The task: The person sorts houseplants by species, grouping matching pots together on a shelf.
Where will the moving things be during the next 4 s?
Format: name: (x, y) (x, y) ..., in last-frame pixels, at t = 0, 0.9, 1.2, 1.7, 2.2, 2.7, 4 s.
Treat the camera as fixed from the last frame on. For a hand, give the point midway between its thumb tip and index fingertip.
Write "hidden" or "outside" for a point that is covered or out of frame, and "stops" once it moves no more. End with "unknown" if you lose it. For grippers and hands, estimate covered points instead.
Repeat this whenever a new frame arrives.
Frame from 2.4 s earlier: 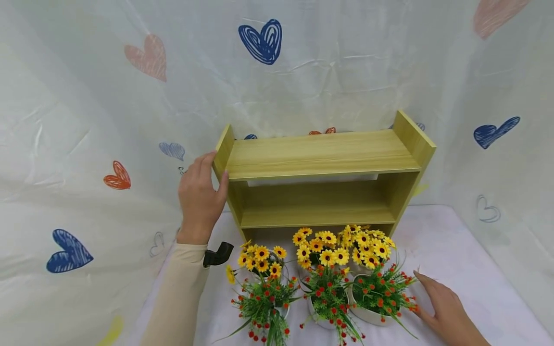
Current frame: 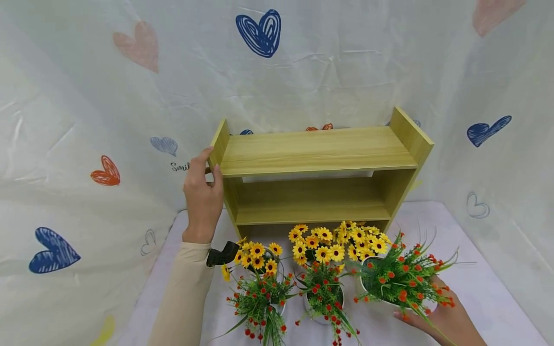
orange-flowered plant in oval cream pot: hidden hidden (408, 157) (382, 122) (380, 117) stops

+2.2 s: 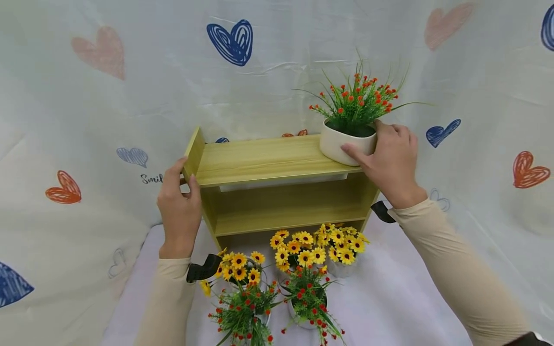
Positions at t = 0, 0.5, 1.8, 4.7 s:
right hand: (359, 134) (370, 165) (323, 303) unknown

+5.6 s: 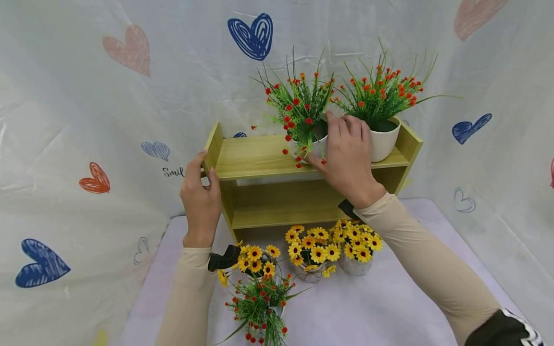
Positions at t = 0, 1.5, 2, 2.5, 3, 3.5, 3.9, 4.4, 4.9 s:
yellow daisies in ribbed white pot: (357, 247) (357, 247) (357, 247) (357, 247) (359, 246) (359, 246) (359, 246) (365, 251) (384, 253)
right hand: (316, 133) (378, 237) (384, 266) (372, 266) (361, 257) (352, 254) (352, 254) (362, 259) (376, 263)

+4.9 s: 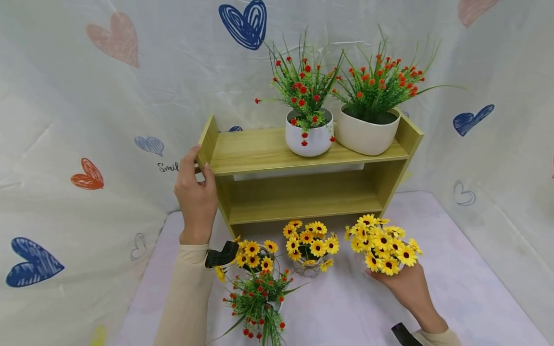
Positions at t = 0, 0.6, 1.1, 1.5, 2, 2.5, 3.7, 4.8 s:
yellow daisies in ribbed white pot: (383, 248) (366, 227) (349, 198) (346, 186) stops
right hand: (375, 258) (360, 230) (345, 203) (344, 193) (346, 190) (347, 188) (330, 262) (304, 260)

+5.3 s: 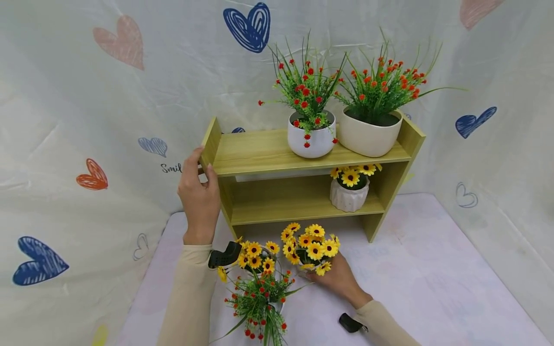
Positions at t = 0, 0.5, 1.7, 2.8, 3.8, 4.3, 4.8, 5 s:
yellow daisies in white pot with twine: (310, 250) (322, 253) (290, 198) (302, 188) stops
right hand: (309, 262) (320, 257) (294, 203) (297, 190) (295, 285) (269, 307) (264, 305) (264, 306)

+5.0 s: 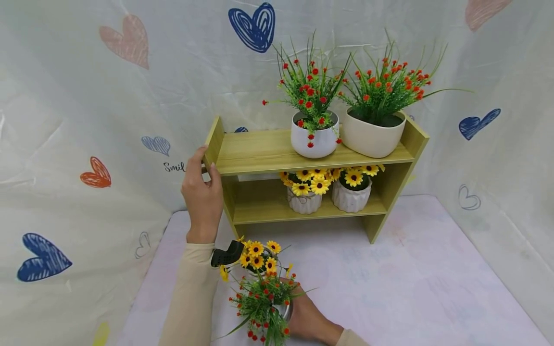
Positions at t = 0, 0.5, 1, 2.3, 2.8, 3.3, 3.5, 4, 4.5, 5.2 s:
red-flowered plant in tall textured white pot: (267, 303) (277, 311) (293, 314) (281, 228) (247, 171) (229, 139) (225, 133) (229, 119) (244, 115) (246, 117)
right hand: (265, 306) (275, 311) (292, 311) (298, 211) (267, 165) (241, 143) (238, 138) (240, 128) (252, 130) (278, 229)

